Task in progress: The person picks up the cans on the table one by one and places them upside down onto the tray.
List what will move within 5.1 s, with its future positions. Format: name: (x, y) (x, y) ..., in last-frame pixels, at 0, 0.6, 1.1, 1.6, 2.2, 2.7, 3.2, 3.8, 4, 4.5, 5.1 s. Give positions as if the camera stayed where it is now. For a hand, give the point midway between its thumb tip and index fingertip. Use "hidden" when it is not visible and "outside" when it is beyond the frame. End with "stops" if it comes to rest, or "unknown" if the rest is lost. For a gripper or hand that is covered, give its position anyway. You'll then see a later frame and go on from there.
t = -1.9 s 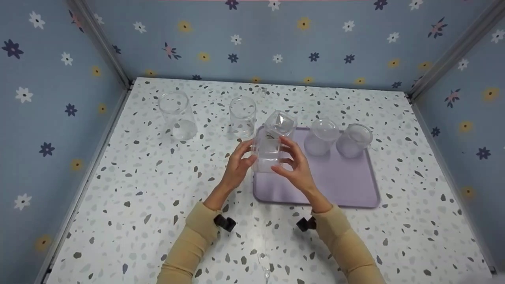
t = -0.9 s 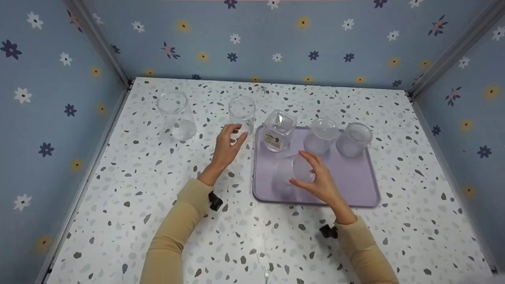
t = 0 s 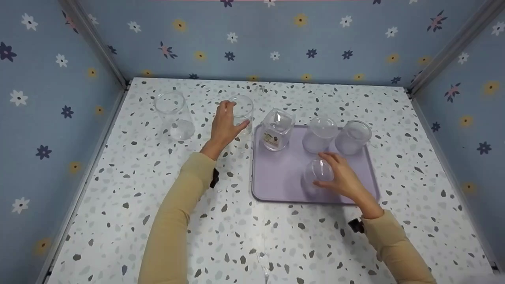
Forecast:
short clear plastic jar: (317, 177) (332, 174) (344, 174) (354, 175) (355, 176) (356, 177) stops
medium clear plastic jar: (241, 116) (241, 116) (241, 116) (241, 116) (239, 116) (238, 115) (236, 115) (236, 114) (238, 115) (241, 120) (253, 134)
left hand: (237, 109) (240, 103) (242, 102) (241, 101) (239, 102) (236, 101) (233, 101) (230, 101) (230, 103) (225, 112) (231, 128)
right hand: (311, 164) (327, 163) (339, 161) (349, 163) (351, 165) (351, 165) (348, 158) (329, 146) (324, 142) (316, 142) (303, 144)

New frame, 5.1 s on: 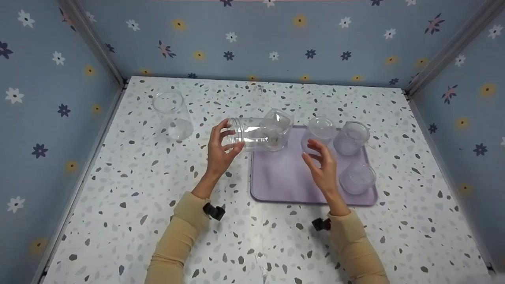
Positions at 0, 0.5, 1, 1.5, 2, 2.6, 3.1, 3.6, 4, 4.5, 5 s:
medium clear plastic jar: (252, 134) (262, 142) (266, 149) (269, 153) (269, 156) (274, 160) (287, 164) (298, 169) (306, 172) (314, 172) (316, 170)
left hand: (230, 128) (234, 133) (238, 140) (241, 144) (238, 145) (223, 140) (211, 127) (198, 111) (187, 99) (179, 92) (175, 91)
right hand: (302, 144) (290, 144) (284, 145) (283, 148) (281, 151) (284, 152) (288, 154) (294, 157) (300, 162) (306, 162) (306, 160)

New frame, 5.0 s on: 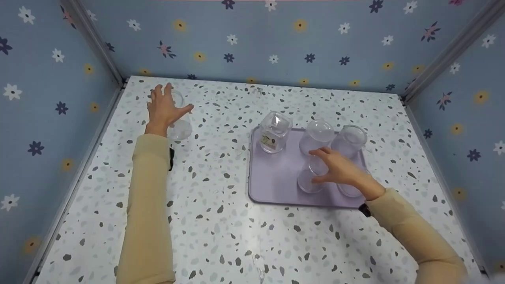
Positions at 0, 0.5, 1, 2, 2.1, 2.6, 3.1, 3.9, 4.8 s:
tall clear plastic jar: (173, 115) (173, 115) (172, 117) (190, 130) (195, 129) (218, 134) (234, 138) (257, 145) (267, 148)
left hand: (175, 91) (170, 93) (168, 94) (186, 103) (190, 105) (205, 113) (213, 121) (222, 130) (224, 134)
right hand: (305, 163) (305, 162) (305, 162) (300, 145) (300, 143) (297, 139) (290, 139) stops

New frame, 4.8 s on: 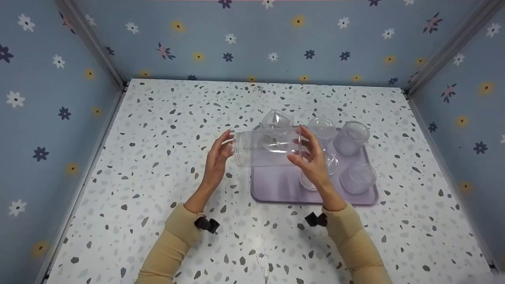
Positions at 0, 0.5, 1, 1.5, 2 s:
tall clear plastic jar: (267, 148) (284, 155) (286, 162) (281, 163) (276, 164)
left hand: (224, 135) (221, 142) (210, 139) (203, 124) (198, 108)
right hand: (288, 137) (285, 144) (282, 148) (274, 149) (266, 149)

